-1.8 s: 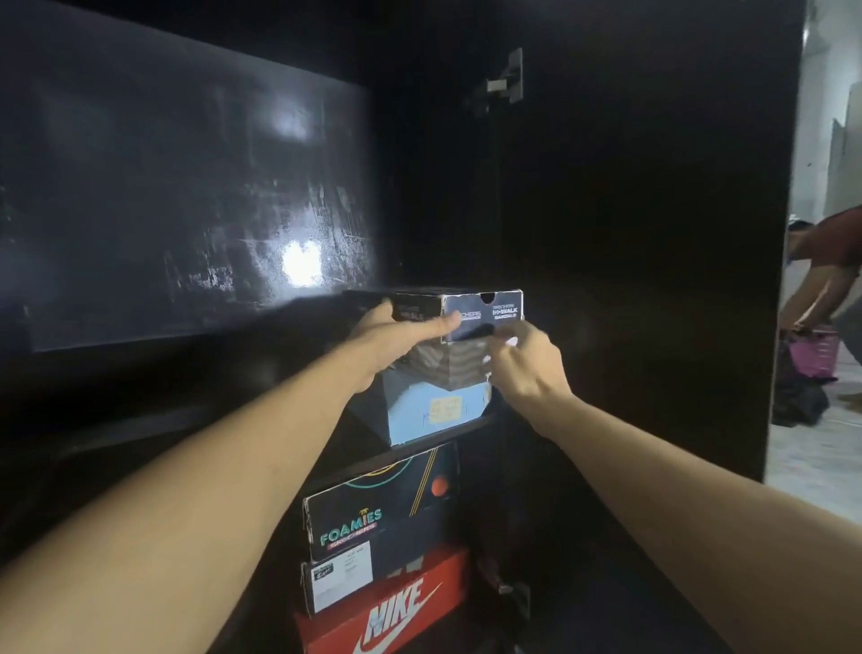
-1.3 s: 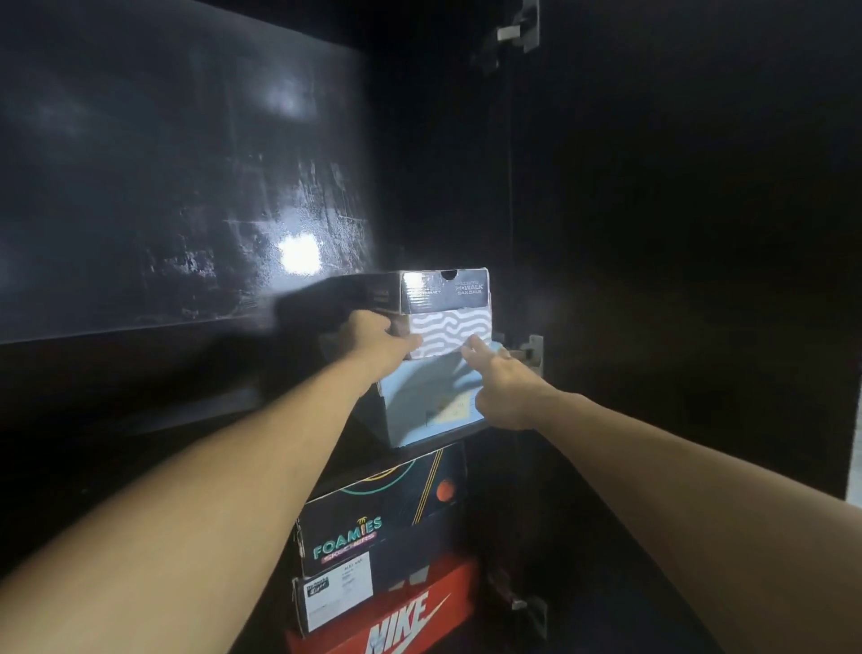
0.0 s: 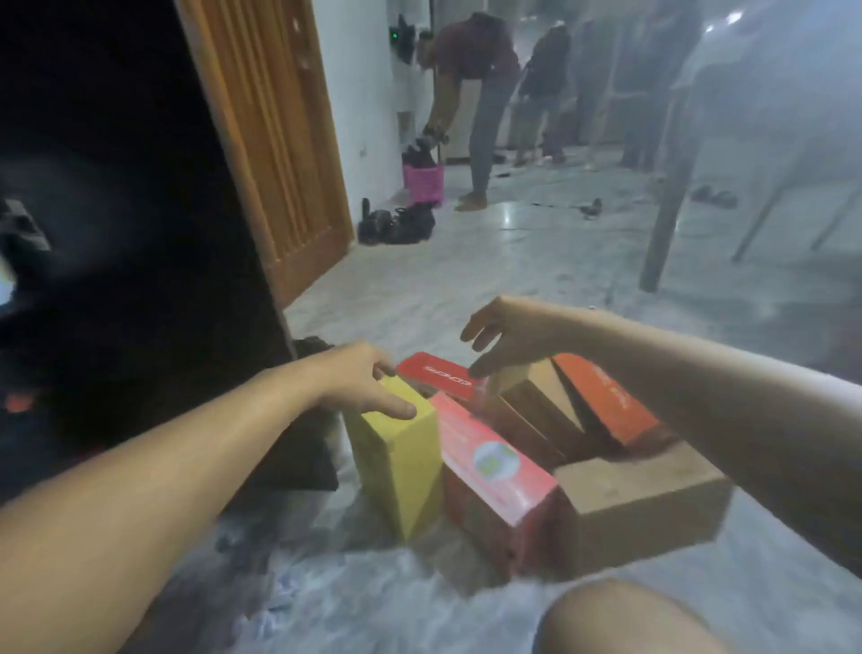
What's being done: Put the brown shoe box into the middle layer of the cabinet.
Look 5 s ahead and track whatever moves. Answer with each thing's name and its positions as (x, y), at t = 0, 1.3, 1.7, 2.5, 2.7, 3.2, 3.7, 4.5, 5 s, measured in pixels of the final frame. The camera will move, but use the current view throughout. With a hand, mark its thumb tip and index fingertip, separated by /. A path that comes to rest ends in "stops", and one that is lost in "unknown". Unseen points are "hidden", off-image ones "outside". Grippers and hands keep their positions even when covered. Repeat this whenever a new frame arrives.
plain brown shoe box: (640, 506) (662, 499) (669, 575) (625, 575) (635, 564) (626, 479) (394, 371) outside outside
left hand: (422, 413)/(397, 374) (616, 546)/(596, 497) (616, 588)/(617, 583) (582, 606)/(571, 581) (589, 610)/(572, 569) (568, 533)/(540, 485) (336, 444)/(316, 361) outside outside
right hand: (469, 375)/(461, 342) (710, 544)/(689, 502) (706, 536)/(744, 501) (692, 586)/(711, 550) (700, 563)/(723, 526) (705, 468)/(727, 424) (502, 371)/(512, 331) (10, 171)/(117, 107) outside

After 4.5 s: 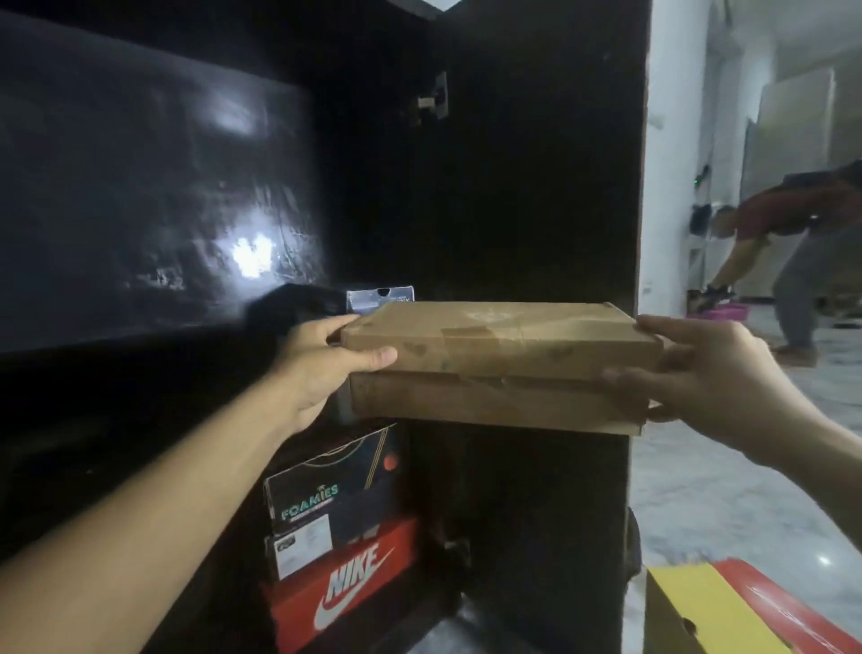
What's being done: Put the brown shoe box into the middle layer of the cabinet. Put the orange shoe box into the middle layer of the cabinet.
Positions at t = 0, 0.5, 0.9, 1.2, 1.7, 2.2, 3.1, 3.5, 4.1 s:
plain brown shoe box: (496, 361) (398, 252) (376, 253) (380, 255) (374, 258) (393, 265) hidden hidden hidden
left hand: (399, 363)/(379, 322) (319, 244)/(307, 222) (336, 242)/(333, 249) (369, 251)/(337, 221) (350, 268)/(321, 228) (511, 378)/(495, 372) outside outside outside
right hand: (602, 383)/(624, 320) (465, 253)/(486, 212) (403, 266)/(399, 252) (415, 304)/(389, 271) (413, 312)/(385, 278) (540, 381)/(538, 373) outside outside outside

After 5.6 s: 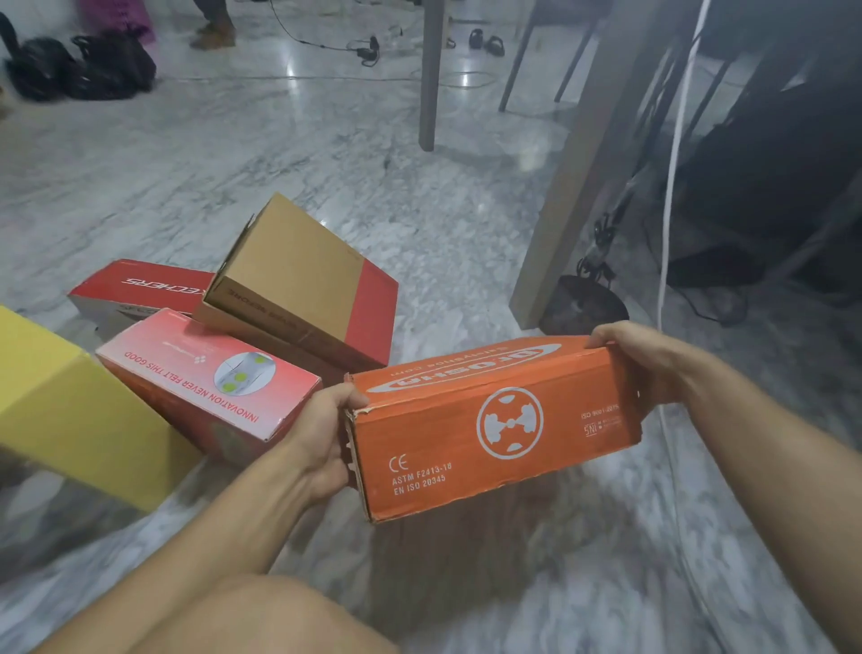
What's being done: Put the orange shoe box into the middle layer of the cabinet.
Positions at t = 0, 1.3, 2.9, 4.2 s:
orange Dr.OSHA shoe box: (492, 421) (228, 300) hidden hidden
left hand: (373, 409)/(386, 411) outside unknown
right hand: (588, 353)/(586, 365) (376, 246)/(399, 186) unknown

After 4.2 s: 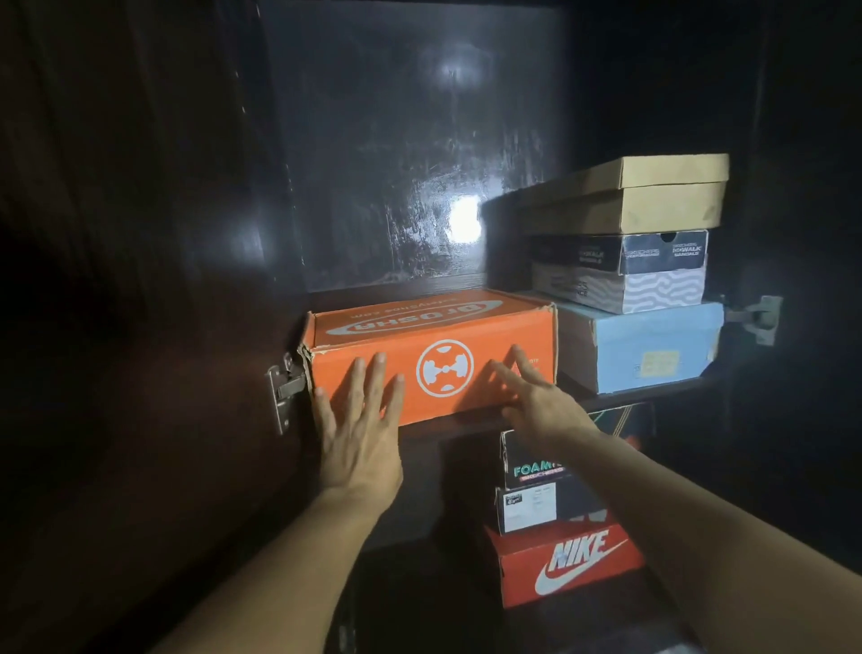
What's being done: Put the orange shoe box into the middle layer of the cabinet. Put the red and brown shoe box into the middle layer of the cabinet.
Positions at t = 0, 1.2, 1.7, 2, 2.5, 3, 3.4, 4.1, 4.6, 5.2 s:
left hand: (382, 438)/(389, 368) outside unknown

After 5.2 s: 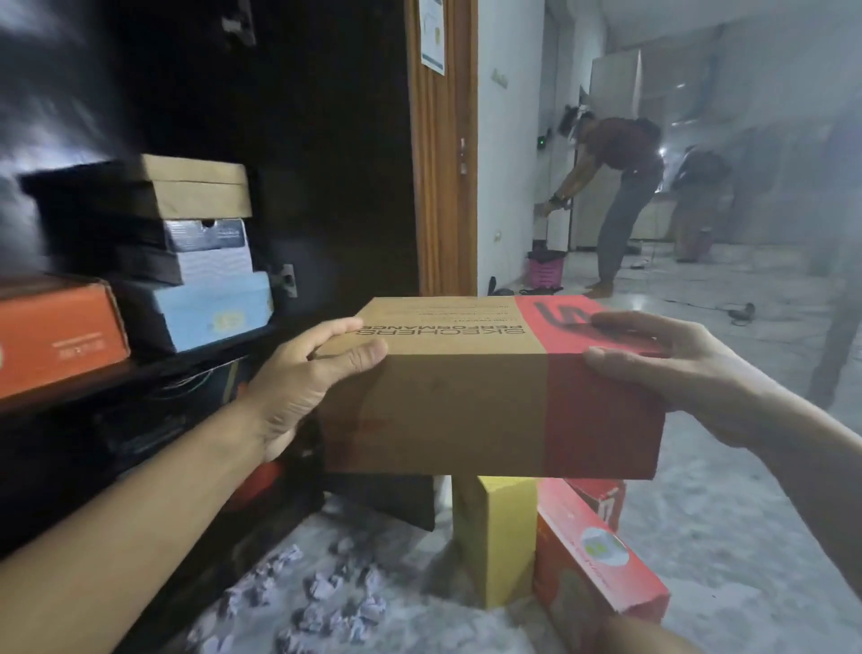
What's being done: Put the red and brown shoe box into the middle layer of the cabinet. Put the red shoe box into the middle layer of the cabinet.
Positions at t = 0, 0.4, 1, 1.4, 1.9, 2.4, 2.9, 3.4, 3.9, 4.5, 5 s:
red and brown shoe box: (492, 384) (227, 357) outside outside outside outside outside stops
red GoWalk 4 shoe box: (595, 566) (595, 566) (595, 566) (595, 566) (595, 566) (595, 566) (595, 566) (595, 566) (582, 552) (644, 607) (675, 623)
left hand: (390, 350)/(377, 322) (85, 336)/(103, 302) outside outside outside outside (116, 361)/(101, 347) (448, 460)/(433, 446) (563, 544)/(556, 531) (583, 573)/(571, 537) (608, 618)/(591, 576)
right hand: (597, 368)/(582, 320) (326, 311)/(341, 283) (123, 241)/(112, 228) (107, 187)/(104, 192) (33, 238)/(66, 193) (67, 327)/(34, 288) (178, 321)/(176, 309) (493, 431)/(490, 419) (599, 575)/(618, 545) outside/(726, 614) outside/(803, 622)

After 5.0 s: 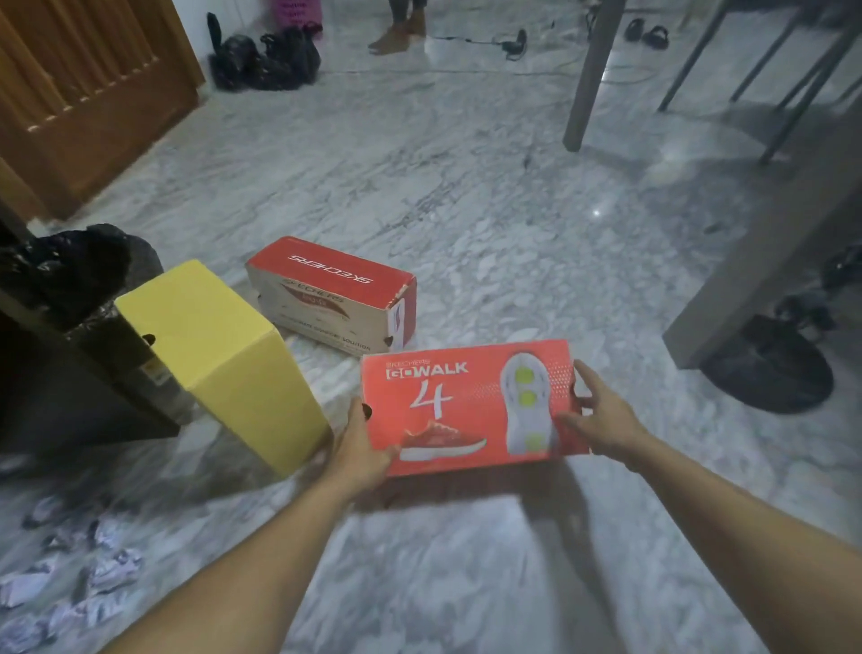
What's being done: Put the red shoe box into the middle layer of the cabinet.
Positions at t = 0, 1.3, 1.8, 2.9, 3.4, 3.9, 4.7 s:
red GoWalk 4 shoe box: (471, 407) (477, 310) hidden hidden hidden hidden hidden
left hand: (406, 445)/(383, 406) (386, 376)/(318, 303) outside unknown
right hand: (556, 417)/(574, 359) (575, 352)/(603, 264) (242, 274)/(362, 87) unknown

